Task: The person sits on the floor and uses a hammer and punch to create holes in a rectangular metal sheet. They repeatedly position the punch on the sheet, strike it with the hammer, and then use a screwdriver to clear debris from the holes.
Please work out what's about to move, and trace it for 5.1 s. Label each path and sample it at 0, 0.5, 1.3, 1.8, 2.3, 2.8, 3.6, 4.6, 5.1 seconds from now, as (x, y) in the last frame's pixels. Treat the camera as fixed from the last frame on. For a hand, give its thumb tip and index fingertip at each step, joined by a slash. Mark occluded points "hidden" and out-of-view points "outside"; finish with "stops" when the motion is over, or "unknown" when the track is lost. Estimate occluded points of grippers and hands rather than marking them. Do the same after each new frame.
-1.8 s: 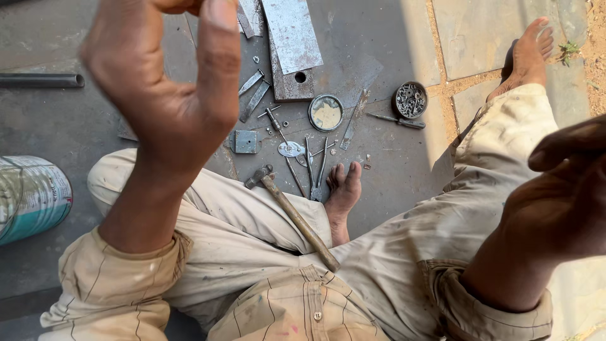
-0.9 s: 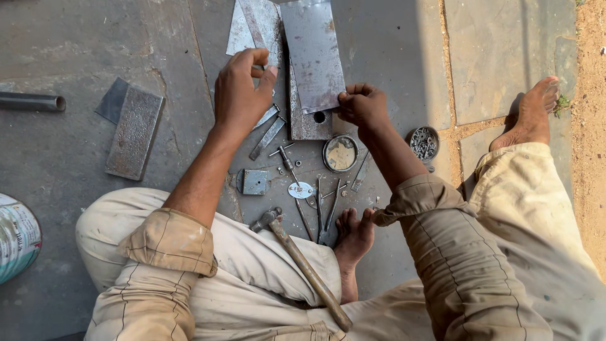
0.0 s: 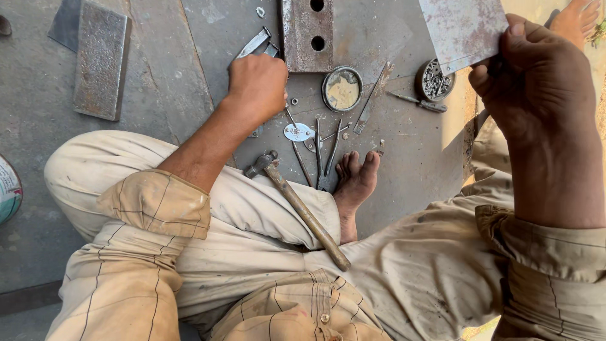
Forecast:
rectangular metal sheet: (462, 28) (485, 68) (425, 74) (320, 31) (312, 28) (309, 17) (302, 11) stops
wooden-handled ball-peen hammer: (299, 208) (299, 208) (299, 208) (299, 208) (299, 208) (299, 208) (303, 202) (324, 112) (367, 128)
long thin nail: (333, 134) (333, 134) (338, 132) (300, 103) (290, 12) (294, 9) (298, 30) (298, 48) (298, 56)
left hand: (283, 92)/(276, 84) (285, 113)/(283, 103) (318, 149)/(319, 138) (279, 110)/(268, 112) (288, 8)/(295, 15) (300, 25)/(299, 20) (292, 42)/(299, 47) (295, 52)/(300, 53) (292, 55)/(302, 58)
right hand: (518, 28)/(493, 22) (546, 68)/(539, 68) (449, 54)/(451, 54) (347, 51)/(346, 40) (332, 51)/(333, 42) (327, 53)/(330, 44) (303, 211)/(311, 204) (322, 146)/(338, 153) (342, 149)/(348, 159)

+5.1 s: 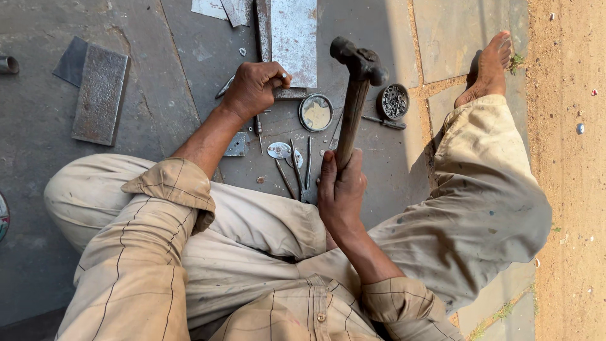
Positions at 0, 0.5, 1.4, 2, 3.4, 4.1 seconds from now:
rectangular metal sheet: (294, 40) (294, 40) (294, 40) (306, 45) (288, 156) (262, 130)
wooden-handled ball-peen hammer: (351, 118) (327, 114) (304, 166) (291, 226) stops
long thin nail: (285, 80) (285, 78) (287, 74) (261, 16) (339, 95) (318, 79)
left hand: (279, 80)/(288, 82) (279, 79)/(288, 81) (281, 80)/(286, 78) (266, 29)/(277, 27) (311, 105)/(340, 80) (279, 83)/(283, 84)
right hand: (329, 153)/(335, 163) (317, 157)/(330, 171) (303, 185)/(305, 205) (310, 177)/(343, 147) (361, 98)/(353, 99) (340, 85)/(337, 79)

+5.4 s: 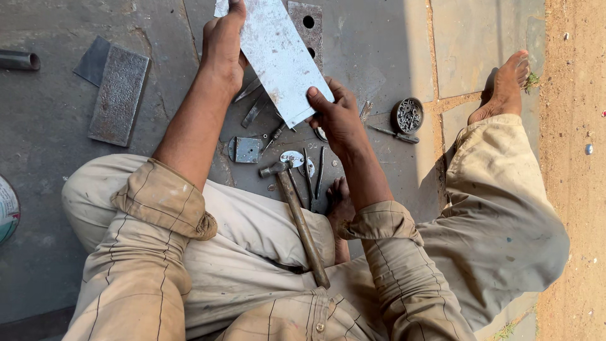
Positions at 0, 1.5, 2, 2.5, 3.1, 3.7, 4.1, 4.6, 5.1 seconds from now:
rectangular metal sheet: (276, 55) (311, 41) (311, 41) (311, 41) (311, 41) (311, 41) (311, 41) (309, 43) (320, 182)
wooden-handled ball-peen hammer: (300, 223) (297, 217) (387, 129) (457, 178) (364, 116) (334, 126) (329, 132) (291, 222) (291, 222)
long thin nail: hidden (296, 68) (302, 79) (303, 81) (302, 81) (301, 83) (292, 56) outside (326, 79)
left hand: (241, 5)/(251, 12) (296, 73)/(301, 75) (292, 80)/(300, 81) (294, 80)/(301, 81) (292, 82)/(300, 83) (294, 81)/(299, 83) (295, 79)/(300, 80) (272, 12)/(290, 18) (347, 117)/(358, 133)
right hand: (310, 87)/(307, 79) (288, 219)/(304, 210) (356, 169)/(380, 143) (387, 168)/(389, 159) (342, 156)/(349, 162) (328, 157)/(340, 165) (320, 158)/(331, 170) (301, 199)/(312, 187) (290, 217)/(329, 159)

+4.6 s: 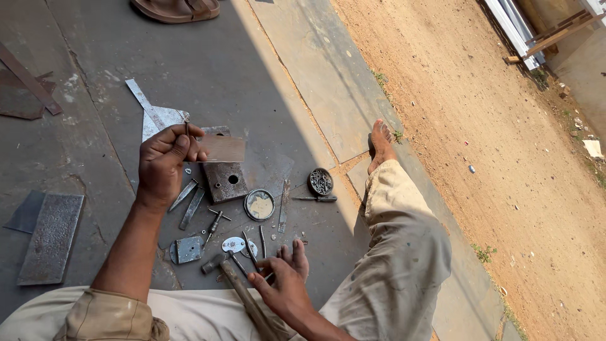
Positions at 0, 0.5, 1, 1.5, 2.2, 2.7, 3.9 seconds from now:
rectangular metal sheet: (220, 149) (257, 246) (250, 263) (249, 274) (154, 204) (198, 219) (180, 196)
long thin nail: (187, 129) (241, 169) (284, 201) (287, 225) (180, 147) (229, 174) (164, 145)
left hand: (188, 136)/(203, 137) (264, 190)/(275, 199) (264, 203)/(274, 199) (263, 217)/(284, 220) (147, 144)/(163, 150) (211, 176)/(195, 181) (180, 147)/(173, 163)
right hand: (249, 273)/(258, 260) (241, 287)/(265, 230) (251, 250)/(279, 223) (296, 216)/(291, 218) (195, 216)/(199, 186) (242, 295)/(249, 281) (233, 286)/(234, 306)

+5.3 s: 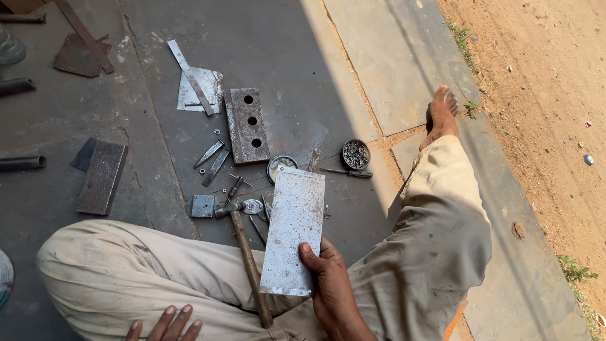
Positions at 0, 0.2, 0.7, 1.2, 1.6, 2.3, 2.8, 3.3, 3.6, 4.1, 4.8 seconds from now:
rectangular metal sheet: (294, 230) (297, 227) (322, 219) (319, 220) (311, 223) (296, 226) (312, 208) (320, 205) (291, 205) (268, 185) (266, 185)
long thin nail: (197, 104) (197, 104) (197, 104) (197, 104) (191, 138) hidden hidden hidden (145, 141) stops
tapered steel punch: (209, 153) (209, 153) (209, 153) (209, 153) (209, 153) (209, 153) (209, 153) (209, 153) (209, 153) (215, 123) (224, 126)
right hand: (303, 244)/(298, 233) (308, 243)/(300, 236) (329, 238)/(324, 225) (328, 240)/(322, 229) (321, 241)/(316, 230) (304, 243)/(300, 233) (319, 228)/(318, 217) (328, 225)/(328, 212) (301, 222)/(301, 213) (279, 195)/(279, 188) (276, 195)/(275, 189)

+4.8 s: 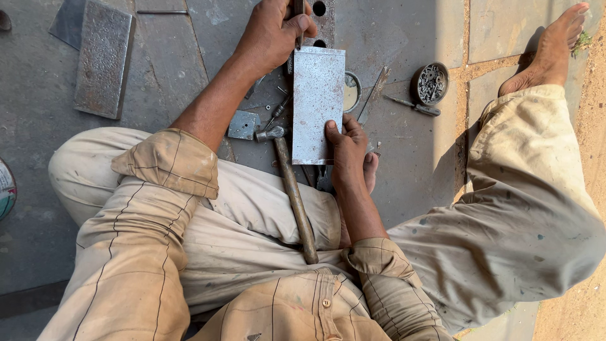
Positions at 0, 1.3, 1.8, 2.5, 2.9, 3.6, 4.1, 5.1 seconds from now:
wooden-handled ball-peen hammer: (294, 194) (353, 144) (402, 139) (345, 101) (353, 100) (362, 106) (359, 108) (348, 104)
tapered steel punch: (299, 21) (299, 47) (303, 49) (299, 25) (294, 11) (301, 17) (315, 27) (318, 49)
left hand: (307, 16)/(308, 14) (311, 41)/(304, 33) (311, 41)/(307, 31) (309, 23)/(304, 19) (304, 11)/(301, 11) (309, 14)/(306, 15) (322, 37)/(313, 28) (317, 43)/(314, 37)
right hand: (330, 123)/(328, 114) (337, 184)/(362, 156) (355, 146)/(393, 113) (333, 122)/(343, 120) (335, 123)/(343, 116) (335, 122)/(347, 118) (334, 124)/(345, 118) (339, 129)/(348, 140)

